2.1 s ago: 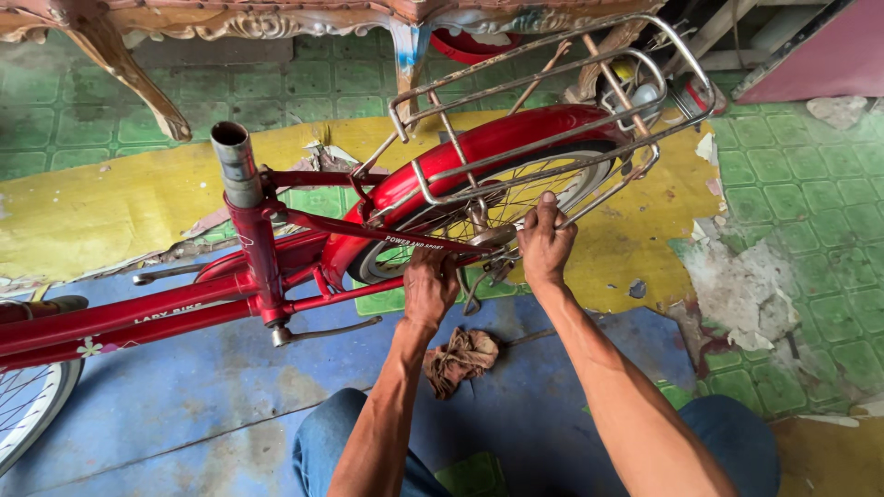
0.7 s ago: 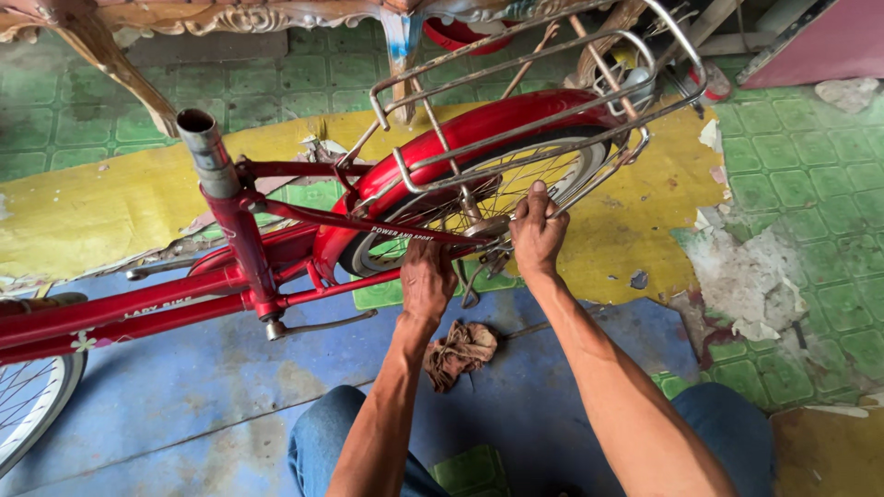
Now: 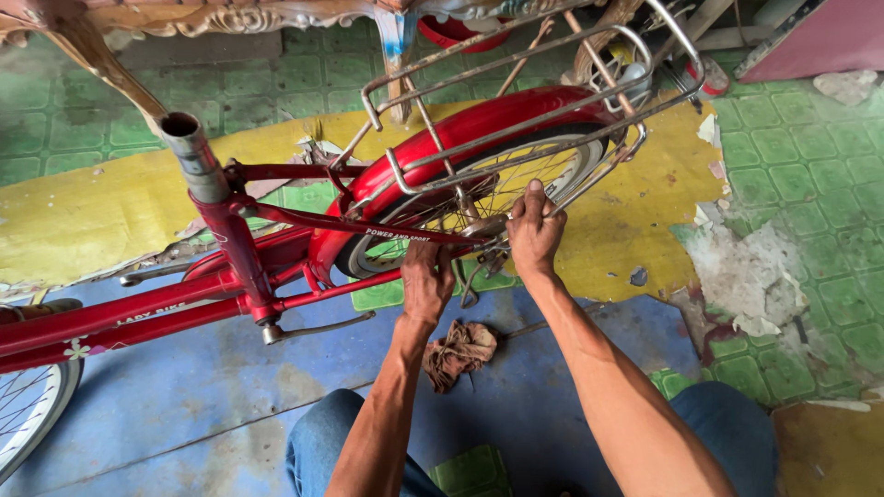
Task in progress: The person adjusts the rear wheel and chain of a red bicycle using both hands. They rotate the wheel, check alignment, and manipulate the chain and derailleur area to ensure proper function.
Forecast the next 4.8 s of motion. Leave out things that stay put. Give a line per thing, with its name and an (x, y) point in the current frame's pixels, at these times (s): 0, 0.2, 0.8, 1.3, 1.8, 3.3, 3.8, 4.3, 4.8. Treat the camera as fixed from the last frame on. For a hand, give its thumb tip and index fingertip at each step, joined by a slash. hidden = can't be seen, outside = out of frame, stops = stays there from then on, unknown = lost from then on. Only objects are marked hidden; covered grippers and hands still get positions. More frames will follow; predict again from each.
left hand: (445, 246)/(448, 240) (449, 248)/(451, 239) (438, 257)/(444, 243) (435, 258)/(444, 244) (435, 258)/(443, 245) (430, 260)/(438, 244) stops

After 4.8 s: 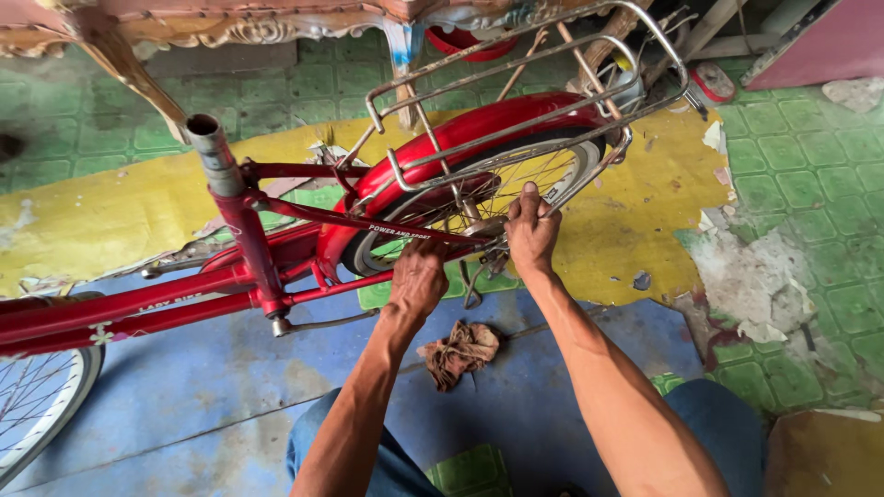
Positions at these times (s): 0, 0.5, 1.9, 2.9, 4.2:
brown crumpled rag: (460, 353) (460, 353) (460, 353) (467, 349) (463, 266)
left hand: (432, 268)/(443, 245) (430, 265)/(442, 244) (437, 261)/(447, 251) (463, 340)/(461, 335) (465, 251)/(464, 235)

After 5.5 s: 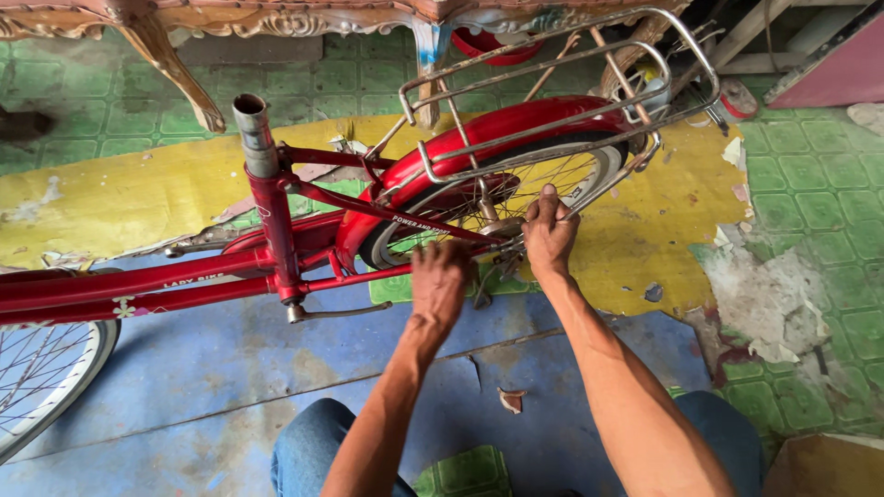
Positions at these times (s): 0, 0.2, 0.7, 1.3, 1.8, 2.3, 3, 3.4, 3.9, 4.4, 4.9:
brown crumpled rag: (467, 271) (440, 274) (457, 327) (484, 332) stops
left hand: (465, 265)/(468, 251) (438, 274)/(440, 259) (451, 307)/(448, 297) (481, 313)/(483, 314) (443, 306)/(431, 282) (327, 285)/(315, 248) (328, 259)/(317, 245) (320, 259)/(321, 256) (330, 283)/(334, 275) (339, 280)/(338, 276) (350, 293)/(332, 269)
right hand: (550, 188)/(535, 221) (550, 186)/(536, 218) (543, 184)/(527, 212) (539, 180)/(522, 209) (541, 181)/(525, 209) (547, 182)/(529, 210) (549, 183)/(531, 214) (546, 184)/(529, 214) (554, 182)/(537, 206) (504, 385)/(533, 361) (497, 390)/(519, 370)

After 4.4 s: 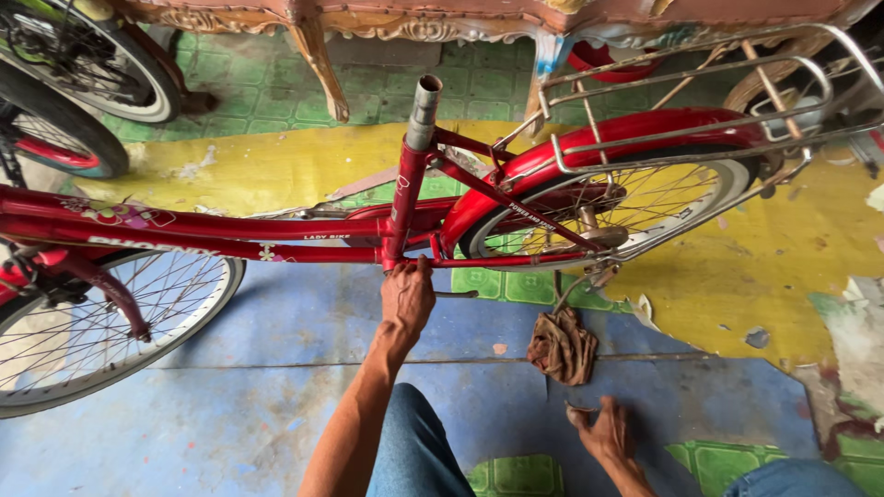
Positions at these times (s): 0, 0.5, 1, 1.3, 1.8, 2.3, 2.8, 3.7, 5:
red bicycle: (453, 225) (448, 224) (437, 220) (441, 220) (455, 221) (456, 213) (464, 214) (454, 215) (415, 219)
small sandpaper scrap: (579, 413) (569, 419) (566, 418) (593, 380) (603, 324) (623, 316) (658, 302) (637, 302) (672, 271)
left hand: (425, 268)/(423, 265) (431, 282)/(419, 258) (423, 291)/(406, 257) (424, 287)/(409, 257) (440, 284)/(425, 248) (432, 269)/(433, 269) (441, 265)/(441, 267) (532, 254)/(522, 229) (544, 218)/(515, 197)
right hand: (567, 404)/(602, 386) (559, 407)/(585, 392) (553, 396)/(559, 389) (582, 360)/(583, 368) (598, 310)/(602, 307) (618, 300)/(624, 290) (664, 290)/(663, 279) (623, 307)/(616, 301) (634, 274)/(646, 263)

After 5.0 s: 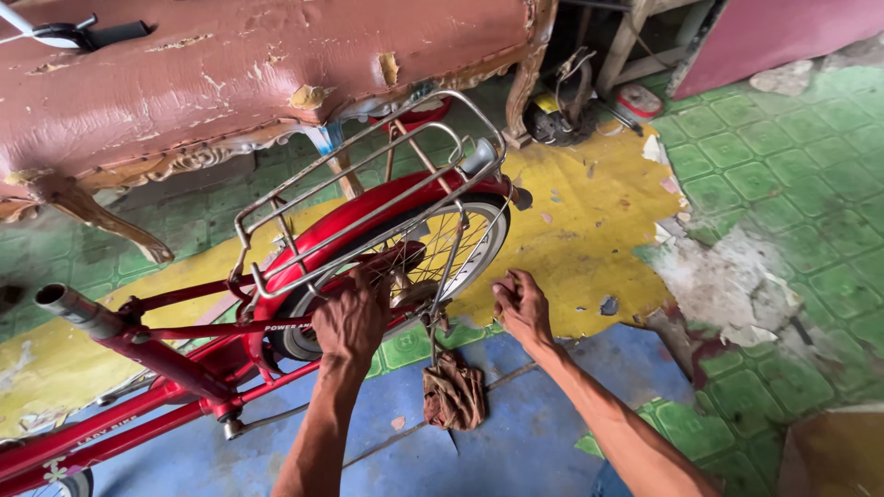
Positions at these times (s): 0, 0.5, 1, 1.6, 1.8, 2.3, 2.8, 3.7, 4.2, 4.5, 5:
small sandpaper scrap: (506, 286) (485, 261) (479, 263) hidden hidden hidden hidden hidden hidden hidden hidden
left hand: (385, 282)/(354, 272) (380, 282)/(344, 285) (380, 285)/(337, 284) (384, 282)/(344, 284) (387, 283)/(348, 286) (391, 280)/(351, 285) (391, 279)/(350, 285) (390, 280)/(352, 294) (393, 280)/(354, 291) (395, 280)/(354, 285) (395, 280)/(354, 280)
right hand: (498, 290)/(505, 275) (483, 258)/(483, 241) (475, 257)/(492, 238) (476, 250)/(474, 241) (475, 250)/(468, 254) (474, 265)/(461, 259) (467, 261)/(460, 255) (486, 260)/(479, 257) (471, 257)/(466, 247) (473, 248)/(468, 244) (476, 246)/(472, 242)

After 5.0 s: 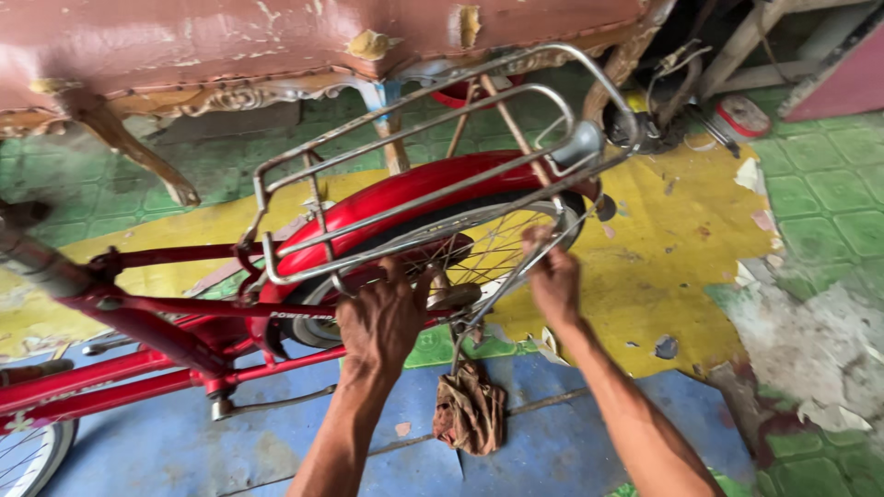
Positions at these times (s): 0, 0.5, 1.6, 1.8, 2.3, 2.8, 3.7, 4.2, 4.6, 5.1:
red bicycle: (260, 322) (249, 325) (274, 322) (277, 322) stops
left hand: (428, 273)/(383, 264) (416, 279)/(366, 273) (458, 318)/(412, 323) (460, 313)/(413, 321) (460, 311)/(409, 323) (462, 311)/(414, 321) (459, 311)/(415, 324) (462, 309)/(413, 325) stops
right hand: (523, 251)/(518, 245) (484, 300)/(478, 291) (482, 289)/(478, 287) (493, 290)/(485, 286) stops

